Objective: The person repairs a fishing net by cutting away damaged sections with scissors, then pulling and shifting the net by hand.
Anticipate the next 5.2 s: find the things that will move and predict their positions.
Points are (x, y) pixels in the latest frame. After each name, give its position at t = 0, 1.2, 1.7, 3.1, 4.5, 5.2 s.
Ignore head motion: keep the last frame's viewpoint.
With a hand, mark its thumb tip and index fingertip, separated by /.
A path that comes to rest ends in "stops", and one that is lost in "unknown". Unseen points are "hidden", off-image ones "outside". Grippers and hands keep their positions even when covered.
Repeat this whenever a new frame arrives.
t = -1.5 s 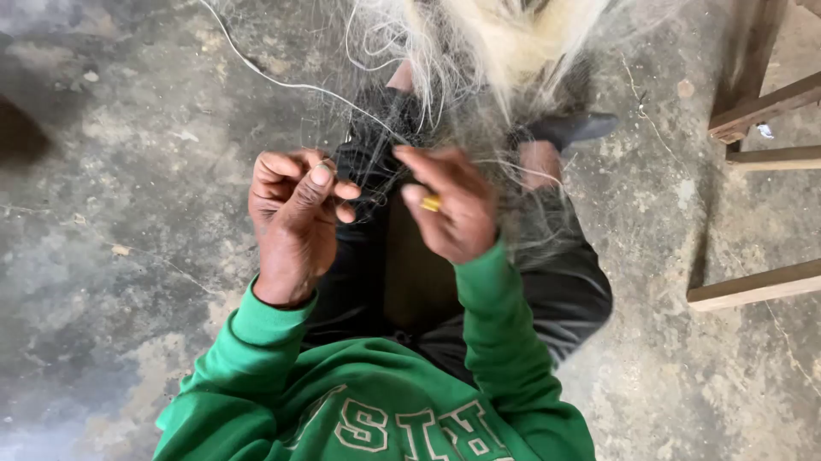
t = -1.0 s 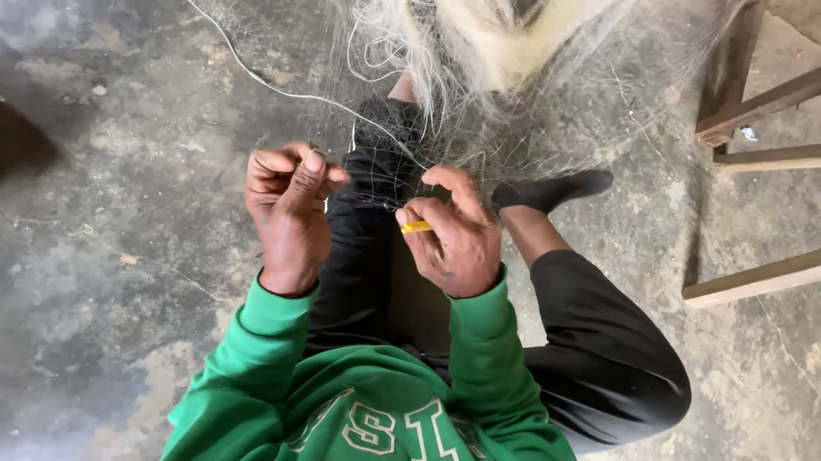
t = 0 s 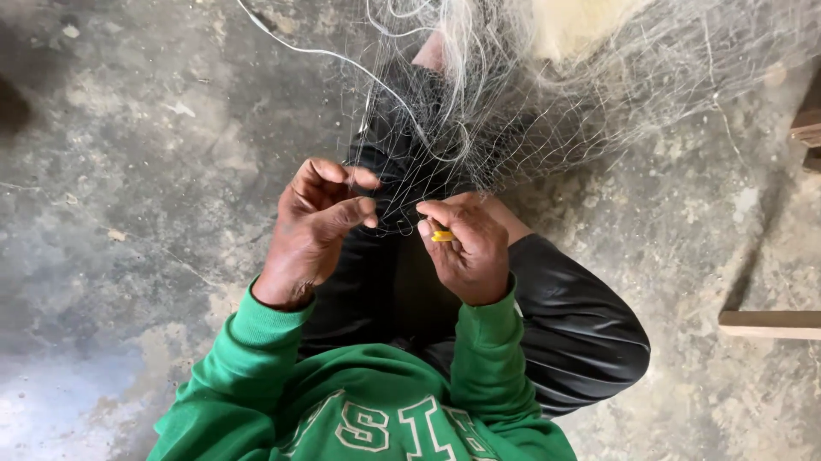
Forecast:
yellow netting needle: (441, 236) (521, 250) (450, 209) (404, 221) (461, 216) (458, 217)
white nylon fishing net: (526, 77) (540, 79) (538, 81) (526, 92) (504, 98) (504, 100)
left hand: (367, 204)/(339, 179) (385, 201)/(353, 199) (381, 206)/(351, 205) (356, 220)/(368, 220) (377, 226)/(374, 236) (391, 215)/(379, 221)
right hand: (420, 221)/(415, 210) (513, 253)/(504, 241) (452, 244)/(460, 197) (423, 233)/(386, 231) (434, 212)/(439, 210) (437, 218)/(439, 228)

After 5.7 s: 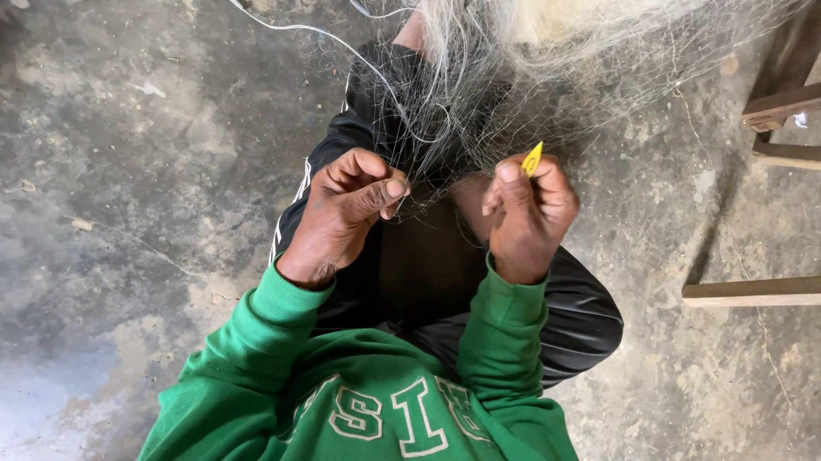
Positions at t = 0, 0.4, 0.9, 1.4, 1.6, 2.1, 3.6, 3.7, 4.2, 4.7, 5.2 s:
yellow netting needle: (530, 163) (573, 150) (584, 149) (595, 187) (536, 194) (512, 213) (445, 219) (442, 221) (460, 203) (425, 181) (404, 186)
white nylon fishing net: (507, 70) (497, 72) (489, 72) (491, 75) (493, 75) (492, 72) (481, 70) (482, 70) (484, 70) (479, 66) (474, 62)
left hand: (400, 187)/(384, 175) (396, 182)/(378, 167) (400, 183)/(384, 170) (402, 183)/(376, 175) (403, 186)/(363, 178) (404, 190)/(373, 178) (403, 195)/(373, 174) (404, 195)/(374, 174) (393, 184)/(362, 172) (395, 189)/(357, 188) (407, 202)/(375, 201)
right hand: (507, 166)/(502, 175) (562, 143)/(555, 159) (575, 146)/(565, 156) (612, 197)/(607, 189) (488, 194)/(484, 186) (462, 190)/(459, 188) (416, 191)/(415, 193) (416, 191)/(414, 196) (417, 200)/(431, 167) (430, 184)/(427, 177) (398, 185)/(399, 168)

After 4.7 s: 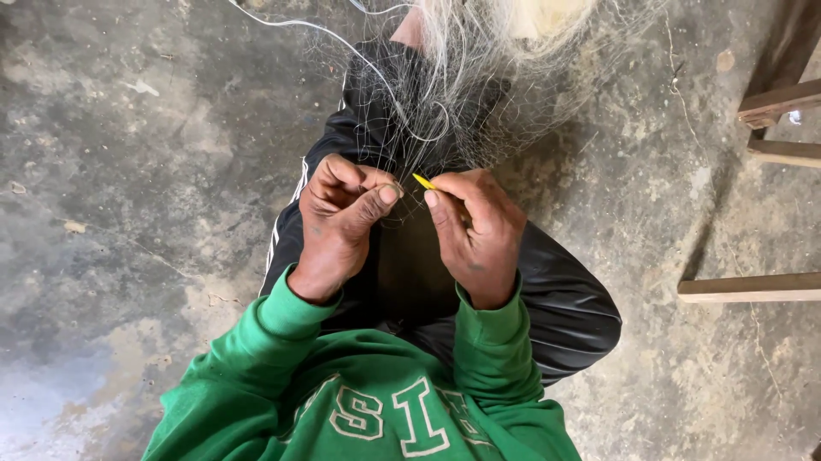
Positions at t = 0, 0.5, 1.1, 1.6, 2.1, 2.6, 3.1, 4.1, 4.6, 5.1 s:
yellow netting needle: (427, 184) (407, 190) (444, 197) (439, 247) (390, 402) (390, 384) (438, 220) (423, 206) (415, 204) (415, 208)
white nylon fishing net: (481, 67) (477, 63) (478, 70) (477, 72) (474, 74) (478, 73) (479, 72) (465, 77) stops
left hand: (396, 191)/(357, 191) (408, 204)/(376, 203) (397, 193)/(367, 186) (400, 196)/(368, 190) (401, 198)/(372, 190) (401, 203)/(369, 190) (409, 218)/(372, 209) (394, 191)/(366, 183) (400, 195)/(368, 191) (395, 192)/(367, 190)
right hand: (432, 187)/(429, 180) (400, 188)/(402, 172) (455, 191)/(447, 189) (438, 248)/(432, 229) (399, 386)/(372, 384) (398, 384)/(372, 378) (447, 220)/(446, 216) (439, 199)/(429, 197) (426, 199)/(427, 195) (428, 204)/(426, 202)

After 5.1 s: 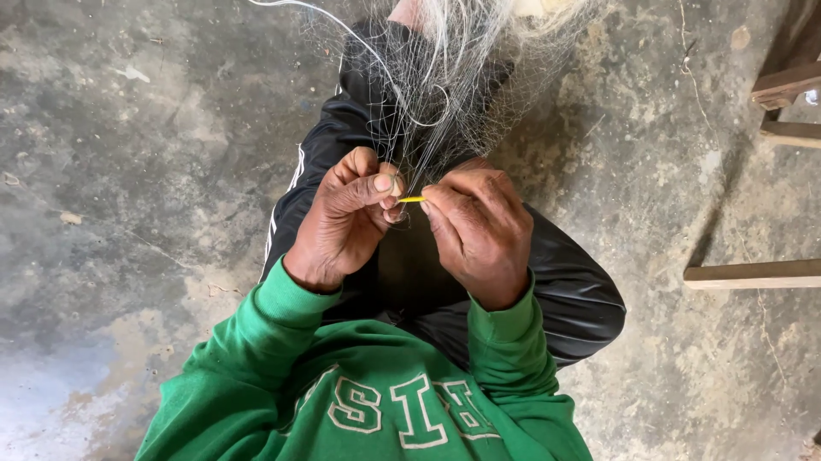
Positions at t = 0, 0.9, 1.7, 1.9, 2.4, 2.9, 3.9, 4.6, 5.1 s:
yellow netting needle: (413, 200) (411, 208) (415, 210) (423, 244) (425, 206) (423, 224) (414, 218) (450, 212) (427, 197)
white nylon fishing net: (459, 59) (459, 64) (456, 62) (453, 63) (446, 62) (446, 64) (443, 64) (466, 68) (464, 71)
left hand: (392, 183)/(364, 180) (394, 185)/(367, 184) (402, 193)/(361, 196) (402, 194)/(358, 195) (406, 202)/(355, 206) (409, 204)/(362, 206) (412, 206)/(361, 213) (405, 198)/(368, 203) (410, 203)/(373, 206)
right hand: (427, 195)/(425, 193) (422, 204)/(419, 201) (428, 207)/(427, 208) (425, 238)/(425, 231) (437, 203)/(439, 201) (427, 220)/(424, 210) (418, 210)/(425, 207) (459, 208)/(462, 204) (443, 190)/(441, 191)

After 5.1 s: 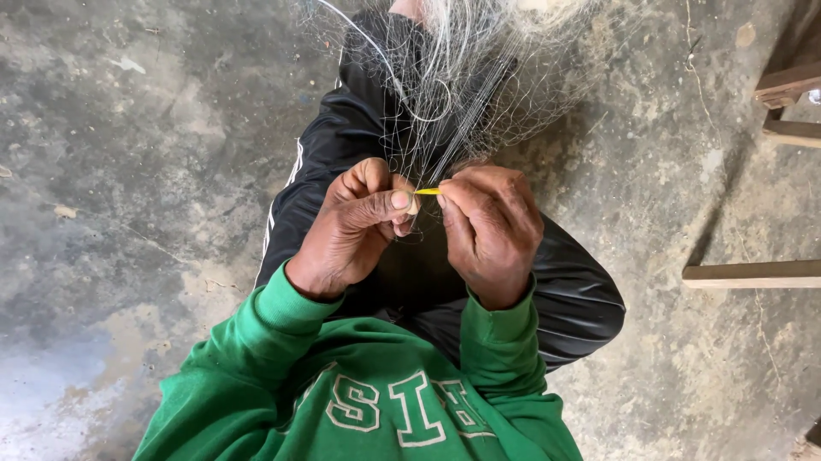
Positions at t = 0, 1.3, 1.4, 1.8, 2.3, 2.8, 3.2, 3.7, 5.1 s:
yellow netting needle: (430, 192) (349, 336) (329, 366) (312, 390) (326, 377) (360, 364) (459, 222) (434, 202) (732, 262)
white nylon fishing net: (470, 61) (486, 56) (487, 55) (495, 57) (501, 56) (496, 56) (490, 59) (483, 61) (494, 56)
left hand: (412, 198)/(374, 201) (406, 189)/(362, 197) (407, 192)/(360, 200) (410, 194)/(365, 200) (411, 211)/(376, 196) (408, 201)/(374, 206) (411, 209)/(376, 217) (412, 212)/(379, 227) (421, 213)/(404, 209)
right hand: (446, 186)/(444, 186) (338, 353)/(334, 352) (334, 347)/(332, 350) (314, 374)/(311, 373) (331, 390)/(312, 390) (341, 394)/(331, 394) (456, 229)/(454, 216) (435, 205)/(435, 196) (814, 293)/(790, 268)

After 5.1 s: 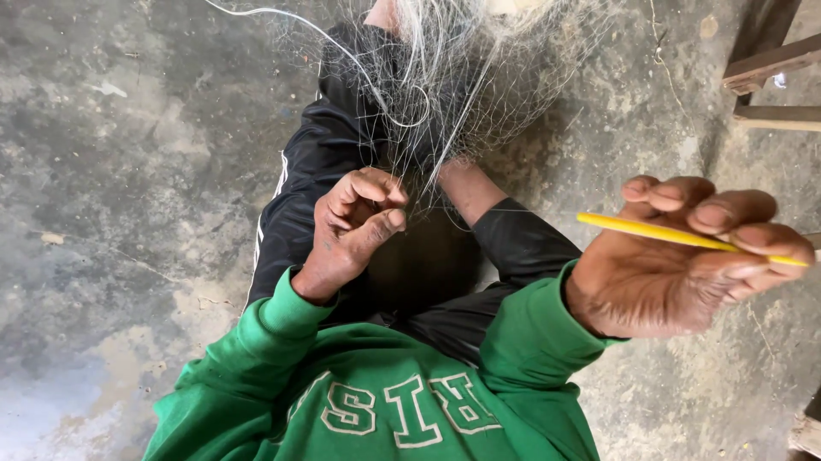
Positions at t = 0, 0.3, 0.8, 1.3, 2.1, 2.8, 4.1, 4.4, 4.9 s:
yellow netting needle: (690, 239) (467, 194) (424, 243) (422, 268) (456, 188) (452, 149) (459, 362) (378, 349) (420, 196)
white nylon fishing net: (459, 61) (462, 53) (472, 40) outside outside (512, 3) (501, 27) (506, 25) (498, 25)
left hand: (402, 216)/(385, 213) (391, 217)/(377, 202) (340, 174)/(321, 168) (378, 184)/(358, 160) (397, 197)/(375, 195) (400, 195)/(376, 194) (402, 210)/(388, 196) (419, 225)/(388, 201) (400, 249)/(379, 199)
right hand: (763, 262)/(743, 241) (463, 208)/(454, 200) (419, 249)/(418, 246) (416, 272)/(412, 266) (463, 189)/(451, 168) (467, 155)/(473, 126) (442, 387)/(438, 390) (364, 362)/(353, 368) (424, 195)/(430, 194)

